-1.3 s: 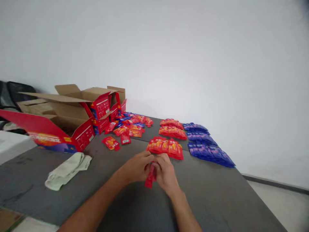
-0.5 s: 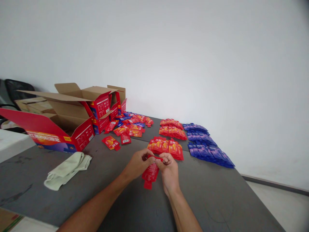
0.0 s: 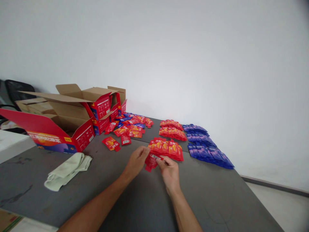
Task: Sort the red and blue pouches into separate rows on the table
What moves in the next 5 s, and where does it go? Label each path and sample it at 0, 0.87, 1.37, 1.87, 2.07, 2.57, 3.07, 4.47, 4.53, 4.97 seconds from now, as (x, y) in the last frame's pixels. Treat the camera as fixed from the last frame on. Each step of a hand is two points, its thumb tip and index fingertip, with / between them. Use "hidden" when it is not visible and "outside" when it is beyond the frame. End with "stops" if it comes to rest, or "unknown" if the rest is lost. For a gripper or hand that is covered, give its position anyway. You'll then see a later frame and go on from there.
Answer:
red pouch: (151, 162) (150, 167) (163, 151) (167, 148) (168, 149) hidden hidden hidden hidden hidden
red pouch: (111, 144) (111, 144) (111, 144) (111, 144) (111, 144) (111, 144) (111, 144) (138, 161) (140, 159) (152, 151)
left hand: (147, 149)/(149, 155) (152, 151)/(151, 151) (163, 153)/(159, 142) (167, 146)/(168, 141) (166, 147)/(168, 146) (164, 148)/(166, 145) (138, 149)/(138, 144) (136, 160)/(138, 160) (137, 158)/(139, 158) (151, 149)/(151, 149)
right hand: (158, 159)/(157, 161) (154, 163)/(156, 159) (169, 155)/(169, 153) (172, 156)/(172, 149) (171, 156)/(170, 150) (171, 156)/(172, 149) (153, 157)/(151, 148) (154, 159)/(151, 152) (157, 158)/(154, 151) (155, 156)/(154, 159)

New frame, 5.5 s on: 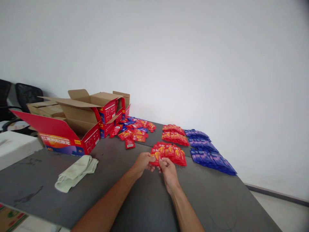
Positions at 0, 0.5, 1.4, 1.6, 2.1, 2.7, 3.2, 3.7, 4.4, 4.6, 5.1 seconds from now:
red pouch: (155, 157) (156, 158) (151, 167) (151, 166) (160, 155) (165, 152) hidden hidden hidden hidden hidden
red pouch: (129, 144) (129, 144) (129, 144) (129, 144) (129, 144) (129, 144) (129, 144) (129, 144) (130, 143) (131, 147) (139, 148)
left hand: (157, 159)/(155, 159) (158, 158)/(156, 155) (152, 151)/(151, 153) (152, 149)/(151, 151) (158, 160)/(156, 153) (162, 152)/(165, 149) (167, 153)/(165, 146) (168, 159)/(165, 147) (139, 150)/(137, 145) (140, 154)/(138, 151) (140, 152)/(138, 151)
right hand: (160, 159)/(160, 161) (160, 160)/(160, 160) (155, 171)/(156, 169) (155, 170)/(155, 168) (165, 158)/(165, 156) (171, 161)/(171, 153) (171, 161)/(172, 152) (170, 162)/(172, 152) (149, 163)/(147, 151) (147, 163)/(145, 152) (151, 163)/(149, 156)

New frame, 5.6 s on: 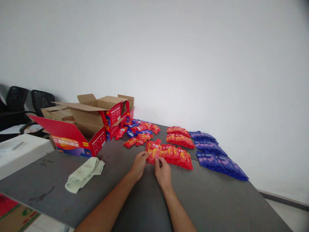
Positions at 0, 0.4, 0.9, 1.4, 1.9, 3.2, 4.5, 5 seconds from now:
red pouch: (154, 153) (154, 153) (160, 152) (178, 155) hidden hidden hidden hidden
row of red pouches: (175, 156) (175, 156) (175, 156) (175, 156) (175, 154) (177, 155) (180, 154) (181, 154)
left hand: (151, 154)/(150, 157) (155, 162)/(154, 158) (156, 160)/(156, 155) (175, 154)/(178, 151) (178, 156)/(177, 154) (176, 163)/(178, 153) (181, 160)/(182, 151) (182, 161)/(182, 149)
right hand: (158, 159)/(156, 159) (157, 160)/(157, 162) (163, 158)/(164, 158) (182, 159)/(181, 154) (184, 162)/(183, 158) (186, 165)/(186, 155) (190, 163)/(191, 152) (191, 164)/(192, 151)

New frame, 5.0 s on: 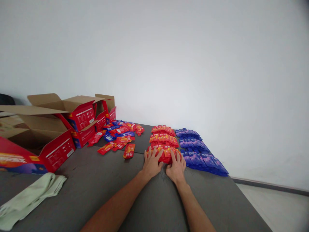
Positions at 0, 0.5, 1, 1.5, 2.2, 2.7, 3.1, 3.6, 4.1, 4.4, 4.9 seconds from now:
pile of mixed red and blue pouches: (118, 134) (118, 134) (118, 134) (118, 134) (118, 134) (121, 131) (123, 133) (123, 136) (118, 144) (113, 151) (104, 164)
left hand: (162, 164)/(162, 150) (152, 173)/(153, 157) (126, 187)/(127, 168) (119, 161)/(119, 150) (117, 131)/(117, 127) (118, 122)/(117, 119) (122, 120)/(120, 117) (123, 122)/(120, 122) (120, 128)/(118, 127) (117, 133)/(115, 132) (113, 143)/(111, 140)
right hand: (172, 166)/(173, 151) (165, 175)/(165, 158) (132, 187)/(134, 169) (124, 163)/(124, 152) (123, 133)/(123, 129) (124, 124)/(124, 121) (127, 120)/(130, 118) (127, 123)/(131, 122) (125, 128)/(130, 126) (123, 132)/(128, 131) (120, 143)/(126, 140)

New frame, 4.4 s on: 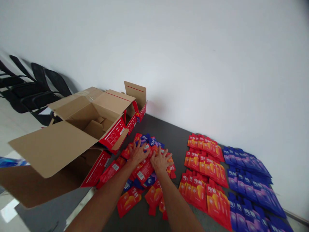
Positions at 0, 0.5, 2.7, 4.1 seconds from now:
pile of mixed red and blue pouches: (144, 168) (135, 188) (132, 226) (132, 226)
left hand: (149, 151)/(146, 143) (145, 169)/(142, 159) outside outside
right hand: (155, 152)/(161, 147) (152, 174)/(159, 166) outside outside

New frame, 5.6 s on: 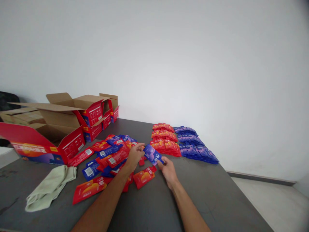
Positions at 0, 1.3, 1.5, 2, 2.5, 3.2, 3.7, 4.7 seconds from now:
red pouch: (144, 177) (143, 169) hidden hidden hidden hidden hidden hidden
blue pouch: (153, 155) (169, 177) (170, 167) (182, 175) (179, 174) stops
blue pouch: hidden hidden hidden hidden hidden (120, 158) (117, 162) (145, 168)
left hand: (146, 152)/(146, 145) (163, 177)/(165, 171) (158, 171)/(158, 163) (158, 168)/(157, 165) (123, 164)/(126, 159) (113, 160)/(116, 156) (110, 154)/(110, 149) (136, 154)/(136, 158)
right hand: (157, 161)/(157, 161) (171, 163)/(169, 159) (166, 176)/(164, 166) (172, 176)/(170, 163) (130, 166)/(128, 163) (119, 161)/(127, 154) (123, 158)/(126, 152) (151, 162)/(150, 157)

